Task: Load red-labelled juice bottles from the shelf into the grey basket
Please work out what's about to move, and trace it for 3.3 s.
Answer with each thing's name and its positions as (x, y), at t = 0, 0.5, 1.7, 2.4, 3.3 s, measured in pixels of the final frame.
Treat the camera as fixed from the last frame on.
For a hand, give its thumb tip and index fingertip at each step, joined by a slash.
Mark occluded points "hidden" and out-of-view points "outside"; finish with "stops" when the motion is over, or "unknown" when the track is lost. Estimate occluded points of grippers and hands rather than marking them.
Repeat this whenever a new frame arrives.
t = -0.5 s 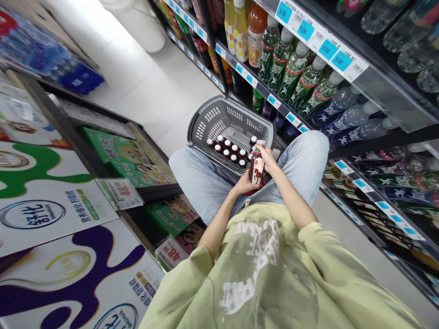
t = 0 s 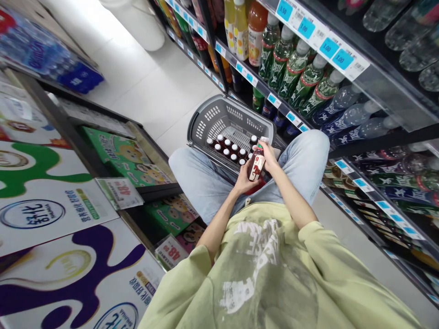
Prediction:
dark drink bottle with red-and-white label: (257, 164) (255, 160) (258, 164) (237, 170) hidden
left hand: (260, 181)/(250, 159) (254, 174)/(258, 166) (259, 176)/(257, 166) (241, 166)/(243, 160) unknown
right hand: (258, 139)/(259, 143) (250, 142)/(254, 142) (250, 153)/(254, 150) (235, 171)/(234, 154) (234, 180)/(231, 169)

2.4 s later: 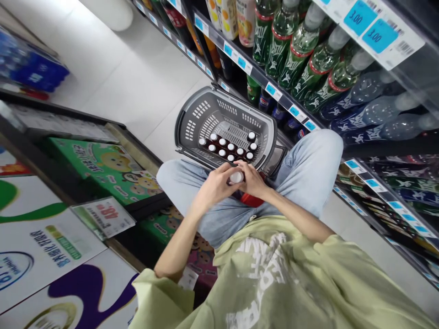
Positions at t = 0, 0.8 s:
right hand: (234, 181)/(231, 163) (234, 185)/(230, 173)

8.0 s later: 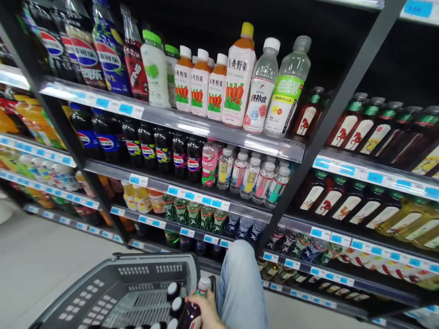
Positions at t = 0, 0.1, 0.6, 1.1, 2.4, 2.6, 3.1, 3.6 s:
dark drink bottle with yellow-and-white label: (195, 309) outside (201, 328) (203, 328) (168, 295) (168, 299) (177, 298) (179, 301)
left hand: (207, 310)/(212, 300) (202, 315)/(207, 307) outside outside unknown
right hand: (191, 296)/(192, 294) (195, 297)/(196, 294) (207, 296)/(209, 295) (206, 297)/(211, 296) (166, 286)/(172, 272) (169, 291)/(171, 282) (176, 294)/(180, 290) (174, 299)/(179, 290)

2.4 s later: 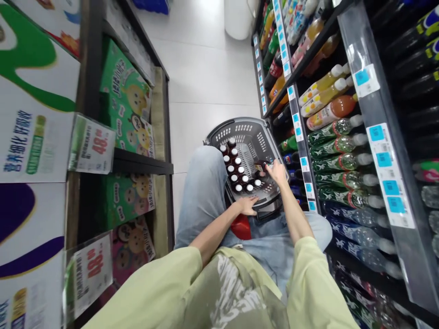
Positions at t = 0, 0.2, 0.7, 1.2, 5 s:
right hand: (267, 166)/(273, 163) (263, 168)/(265, 165) (261, 172)/(262, 172) (257, 172)/(261, 171) unknown

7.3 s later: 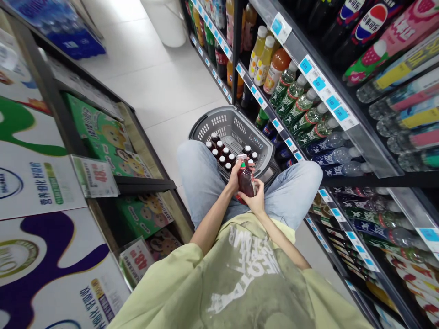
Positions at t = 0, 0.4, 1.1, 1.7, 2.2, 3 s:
dark drink bottle with yellow-and-white label: (246, 179) (246, 178) (245, 181) (246, 180) (243, 178) (227, 154)
left hand: (240, 156)/(249, 157) (238, 155)/(247, 157) (233, 155)/(239, 156) (229, 154)/(236, 156) (237, 155)/(242, 159) (236, 155)/(231, 148)
right hand: (240, 192)/(254, 180) (242, 190)/(255, 181) (255, 183)/(240, 192) (256, 181)/(239, 191) (239, 191)/(242, 181) (240, 187)/(242, 184)

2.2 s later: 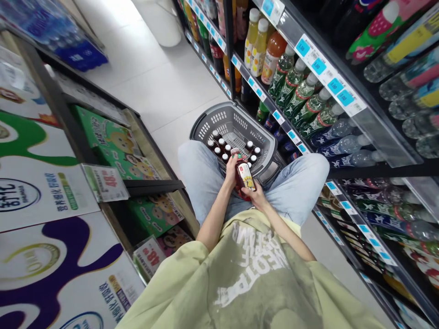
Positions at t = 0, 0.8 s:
dark drink bottle with yellow-and-white label: (244, 175) (227, 151)
left hand: (237, 152)/(242, 155) (236, 152)/(230, 145)

